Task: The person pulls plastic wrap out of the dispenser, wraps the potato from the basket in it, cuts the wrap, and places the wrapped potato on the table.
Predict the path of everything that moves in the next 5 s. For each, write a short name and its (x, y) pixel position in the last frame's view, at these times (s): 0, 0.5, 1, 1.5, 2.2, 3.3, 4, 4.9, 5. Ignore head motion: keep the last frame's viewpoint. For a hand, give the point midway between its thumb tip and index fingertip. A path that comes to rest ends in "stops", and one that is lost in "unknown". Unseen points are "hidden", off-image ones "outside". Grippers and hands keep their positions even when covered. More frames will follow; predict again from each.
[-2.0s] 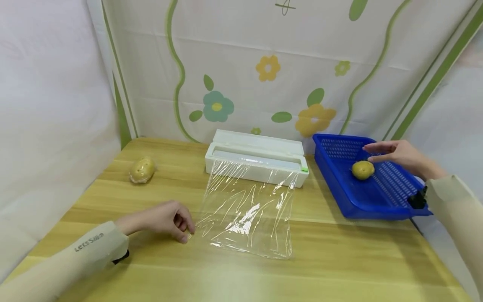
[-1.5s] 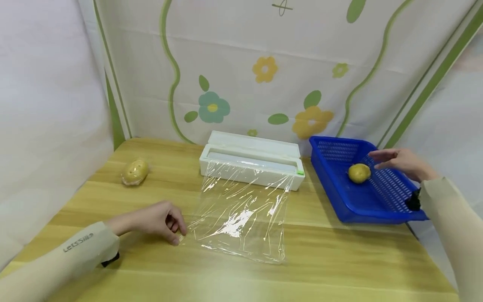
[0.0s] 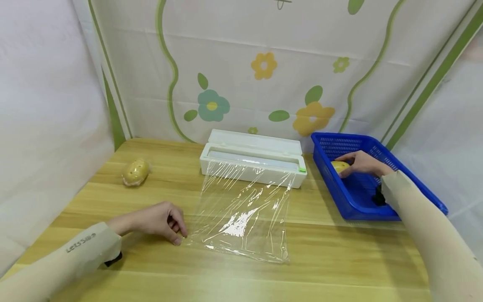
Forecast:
yellow potato: (340, 168) (345, 166) (354, 156) (360, 150) (347, 146) (299, 167) (244, 207) (237, 225) (237, 226)
right hand: (339, 169) (347, 165) (358, 156) (365, 149) (351, 144) (301, 166) (245, 206) (236, 225) (236, 225)

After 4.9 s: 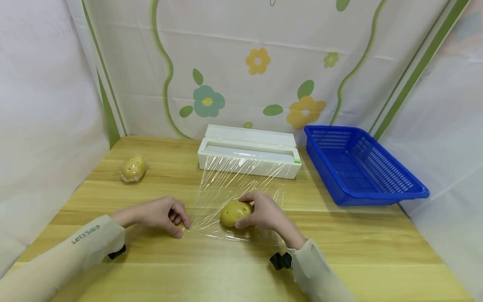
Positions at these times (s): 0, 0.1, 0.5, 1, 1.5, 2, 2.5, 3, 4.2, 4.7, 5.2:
yellow potato: (238, 215) (237, 215) (237, 215) (237, 215) (236, 214) (236, 214) (236, 214) (236, 214) (236, 214) (240, 205) (240, 204)
clear plastic wrap sheet: (239, 199) (238, 199) (239, 198) (239, 199) (240, 199) (241, 198) (241, 198) (242, 194) (244, 187) stops
left hand: (183, 235) (183, 235) (183, 235) (182, 236) (184, 232) (206, 235) (209, 236) (207, 227) (215, 208) (226, 197) (235, 200)
right hand: (237, 215) (237, 215) (236, 216) (238, 214) (247, 201) (258, 234) (258, 247) (262, 236) (261, 206) (258, 202) (260, 202)

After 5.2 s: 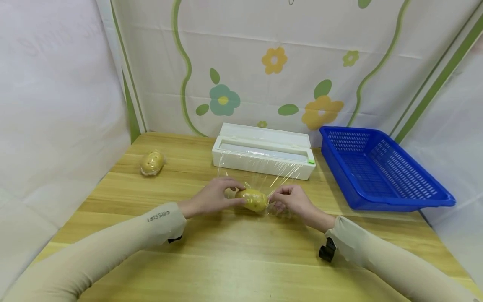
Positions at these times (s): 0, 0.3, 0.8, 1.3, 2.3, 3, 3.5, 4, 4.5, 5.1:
yellow potato: (251, 200) (251, 198) (251, 196) (250, 193) (252, 188) (254, 183) (254, 179) (254, 176) (256, 174) (257, 172)
clear plastic wrap sheet: (257, 185) (256, 184) (256, 181) (256, 181) (255, 177) (257, 175) (255, 173) (255, 172) stops
left hand: (246, 198) (246, 194) (245, 191) (244, 188) (248, 192) (250, 185) (250, 181) (248, 181) (250, 178) (250, 177)
right hand: (271, 200) (273, 193) (260, 204) (258, 199) (258, 193) (259, 187) (255, 183) (256, 180) (258, 180) (260, 177)

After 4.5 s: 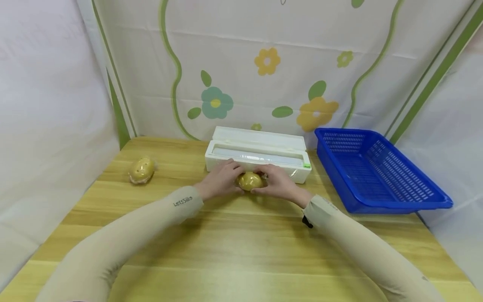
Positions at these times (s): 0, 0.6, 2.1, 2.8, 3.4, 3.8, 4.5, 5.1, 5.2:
yellow potato: (250, 181) (251, 180) (247, 177) (247, 176) (246, 177) (247, 179) (255, 183) (259, 184) (261, 184)
clear plastic wrap sheet: (251, 176) (253, 176) (247, 173) (247, 175) (247, 175) (247, 177) (262, 184) (268, 185) (270, 185)
right hand: (252, 185) (255, 182) (256, 183) (256, 180) (255, 182) (255, 182) (297, 166) (305, 167) (305, 167)

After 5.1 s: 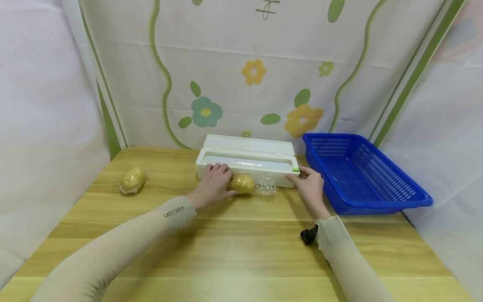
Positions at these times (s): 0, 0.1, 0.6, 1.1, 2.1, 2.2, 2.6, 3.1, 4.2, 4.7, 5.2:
clear plastic wrap sheet: (246, 182) (248, 182) (268, 185) stops
green slide cutter: (295, 169) (295, 169) (295, 169) (295, 169) (295, 169) (296, 168) (293, 169) (293, 169) (281, 169) (246, 165) (224, 163)
left hand: (234, 187) (235, 187) (246, 184) (280, 169) (295, 172) (295, 171) (291, 171) (291, 171) (279, 170) (244, 167) (222, 164)

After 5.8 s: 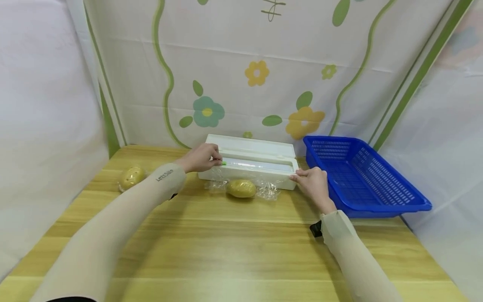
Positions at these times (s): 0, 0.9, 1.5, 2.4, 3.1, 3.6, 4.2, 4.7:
green slide cutter: (223, 164) (208, 161) (201, 160) hidden hidden hidden hidden (200, 160)
left hand: (221, 164) (204, 162) (207, 160) (214, 167) (213, 170) (215, 169) (217, 174) (216, 178)
right hand: (294, 174) (295, 174) (294, 174) (291, 178) (285, 180) (277, 181) (270, 189) (265, 198)

